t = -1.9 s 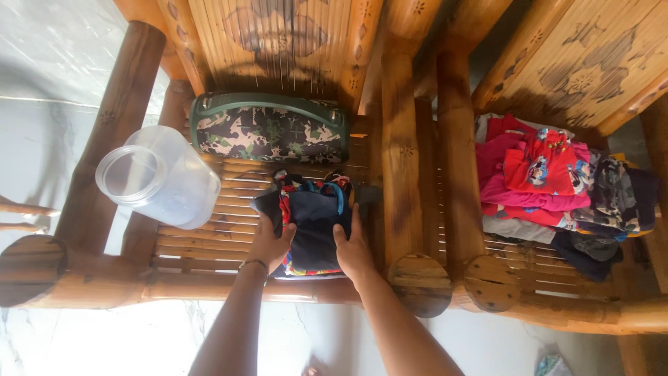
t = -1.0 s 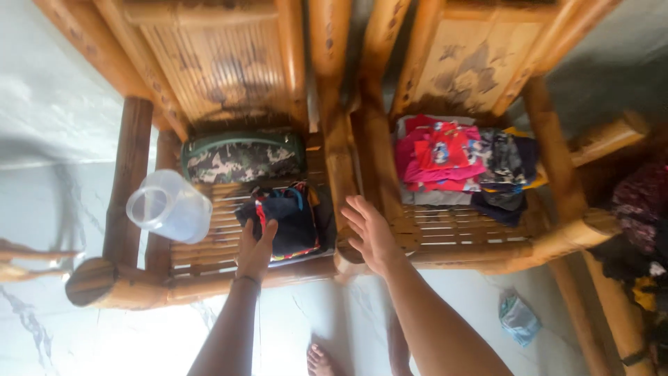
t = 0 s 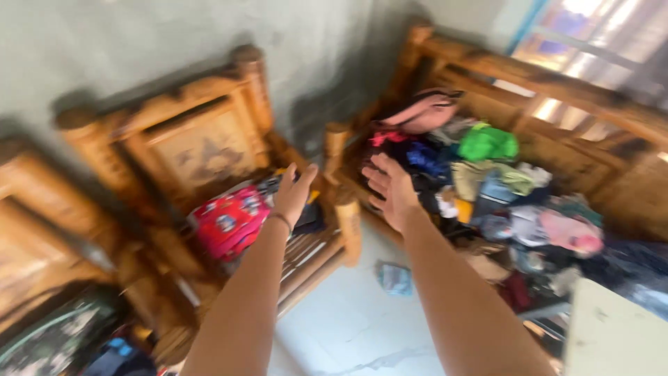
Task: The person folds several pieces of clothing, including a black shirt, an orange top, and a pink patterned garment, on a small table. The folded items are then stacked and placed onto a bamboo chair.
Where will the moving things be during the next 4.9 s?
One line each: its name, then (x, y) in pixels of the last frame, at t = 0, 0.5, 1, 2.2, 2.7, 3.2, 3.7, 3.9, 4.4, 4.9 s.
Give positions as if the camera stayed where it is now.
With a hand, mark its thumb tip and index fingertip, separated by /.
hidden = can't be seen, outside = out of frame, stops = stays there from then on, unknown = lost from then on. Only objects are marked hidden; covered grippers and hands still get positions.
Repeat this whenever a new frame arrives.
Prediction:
brown shorts: (484, 260) (484, 260) (484, 260) (489, 262) (479, 264) (604, 222) outside outside outside outside
left hand: (314, 163)/(294, 165) (529, 168)/(494, 164) (576, 159)/(544, 162) (515, 222)/(507, 221) (503, 249)/(495, 242) (600, 207)/(601, 197) outside outside outside outside
right hand: (382, 154)/(375, 159) (613, 189)/(591, 190) (654, 217)/(639, 223) (525, 249)/(523, 253) (507, 267)/(507, 262) outside/(634, 229) outside outside outside outside

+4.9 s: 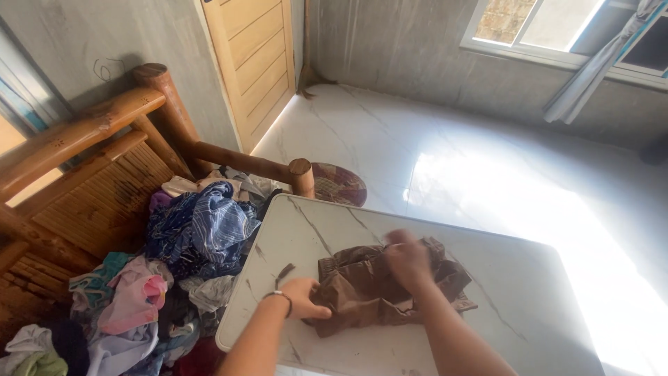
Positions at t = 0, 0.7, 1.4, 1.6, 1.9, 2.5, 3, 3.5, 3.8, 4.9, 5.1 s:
brown shorts: (381, 285) (375, 224) (402, 171) (393, 161) (387, 178) (371, 203) (366, 254) (364, 270) (366, 271) (323, 242) (320, 241)
left hand: (330, 316)/(320, 290) (354, 221)/(340, 210) (404, 113)/(383, 119) (433, 109)/(398, 113) (384, 142)/(381, 130) (356, 202)/(347, 187) (353, 261)/(348, 259) (342, 251)/(337, 261) (352, 250)/(323, 256) (283, 228)/(284, 209) (233, 227)/(231, 211)
right hand: (396, 250)/(387, 239) (404, 169)/(423, 162) (425, 128)/(437, 118) (393, 163)/(398, 129) (404, 153)/(476, 107) (395, 212)/(402, 197) (384, 257)/(382, 255) (389, 252)/(394, 264) (382, 250)/(415, 246) (300, 226)/(305, 207) (259, 213)/(261, 197)

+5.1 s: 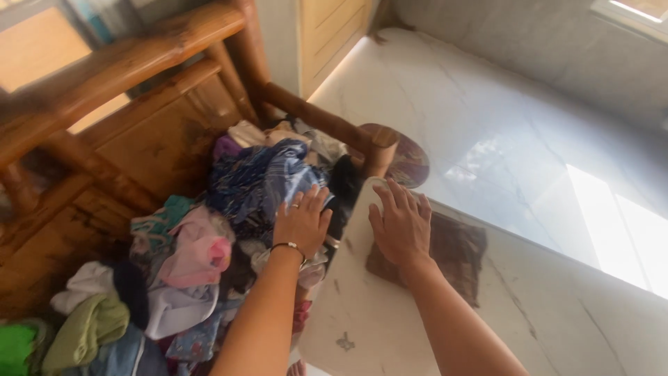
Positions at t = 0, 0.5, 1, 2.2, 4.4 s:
pink heart-patterned shirt: (197, 248) (197, 248) (182, 246) (319, 141) (594, 344)
left hand: (330, 213)/(327, 190) (168, 236)/(161, 226) (184, 277)/(159, 251) outside (635, 296)/(611, 271)
right hand: (372, 208)/(376, 186) (212, 220)/(211, 208) (212, 241)/(197, 238) outside (589, 304)/(600, 232)

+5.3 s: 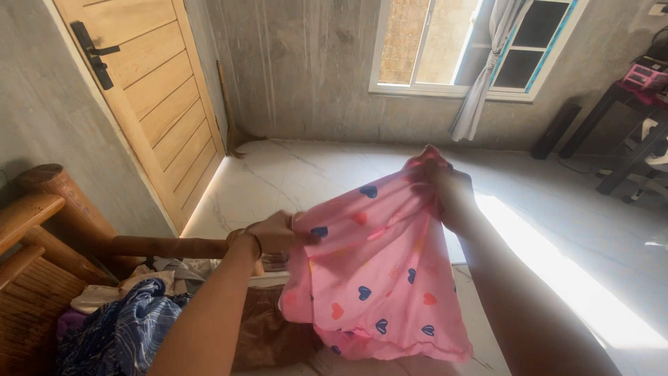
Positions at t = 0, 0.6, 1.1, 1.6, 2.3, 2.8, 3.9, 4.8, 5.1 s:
pink heart-patterned shirt: (378, 269) (355, 154) (352, 312) (355, 316) (353, 323) (348, 322) (351, 320) (347, 317) (342, 315)
left hand: (317, 235)/(310, 235) (271, 128)/(272, 139) (288, 327)/(289, 343) (290, 325)/(287, 337) (293, 325)/(290, 321) (301, 360)/(303, 366) (334, 360)/(336, 362) (330, 366)/(330, 353) (336, 365)/(335, 350)
right hand: (425, 154)/(419, 168) (444, 137)/(449, 126) (426, 294)/(434, 324) (432, 299)/(434, 310) (325, 349)/(322, 352) (320, 338)/(327, 343) (318, 339)/(321, 340) (328, 324)/(331, 336) (316, 320)/(311, 337)

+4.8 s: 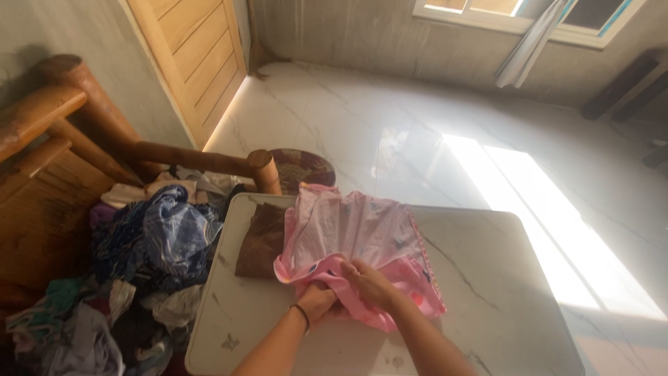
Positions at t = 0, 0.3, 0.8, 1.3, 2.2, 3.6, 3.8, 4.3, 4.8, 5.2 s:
pink heart-patterned shirt: (360, 257) (356, 255) (356, 261) (346, 268) (351, 259) (340, 258) (338, 258) (342, 258) (338, 263) (338, 262)
left hand: (337, 299)/(338, 288) (342, 298)/(343, 285) (326, 302)/(326, 285) (275, 336)/(260, 325) (294, 259)/(300, 260) (267, 245)/(253, 241) (274, 215)/(266, 205) (310, 197)/(291, 196) (318, 200)/(309, 207) (315, 191)/(314, 186)
right hand: (342, 262)/(343, 274) (333, 259)/(325, 273) (356, 271)/(358, 272) (348, 270)/(355, 278) (401, 301)/(406, 272) (401, 290)/(409, 266) (391, 248)/(396, 230) (366, 211)/(370, 205) (367, 211)/(371, 200) (320, 210)/(317, 191)

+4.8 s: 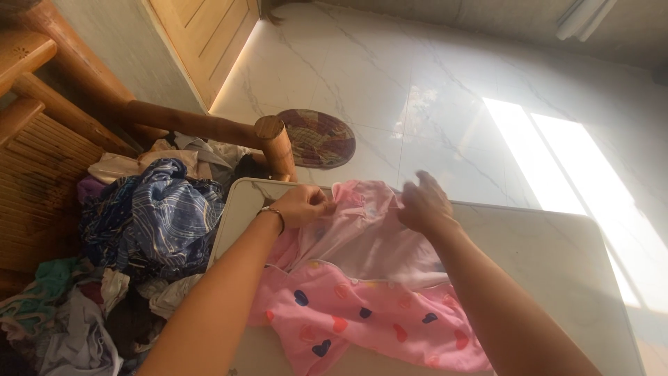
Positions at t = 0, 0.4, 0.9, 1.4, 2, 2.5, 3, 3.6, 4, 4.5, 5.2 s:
pink heart-patterned shirt: (360, 277) (362, 288) (371, 291) (371, 304) (371, 314) (374, 316) (373, 321) (368, 343) (367, 315) (414, 294) (441, 299)
left hand: (338, 199)/(327, 206) (335, 192)/(335, 184) (325, 220)/(318, 207) (318, 286)/(327, 284) (310, 286)/(314, 283) (313, 293)/(306, 295) (304, 309)/(300, 312) (310, 290)/(307, 289) (307, 207)/(315, 215) (450, 232)/(419, 216) (501, 148)/(519, 135)
right hand: (400, 211)/(406, 195) (342, 218)/(338, 191) (343, 247)/(359, 246) (358, 300)/(368, 297) (341, 285)/(345, 294) (339, 299)/(347, 293) (333, 302)/(328, 299) (323, 303)/(317, 308) (421, 205)/(408, 222) (532, 182)/(509, 186) (577, 201)/(546, 155)

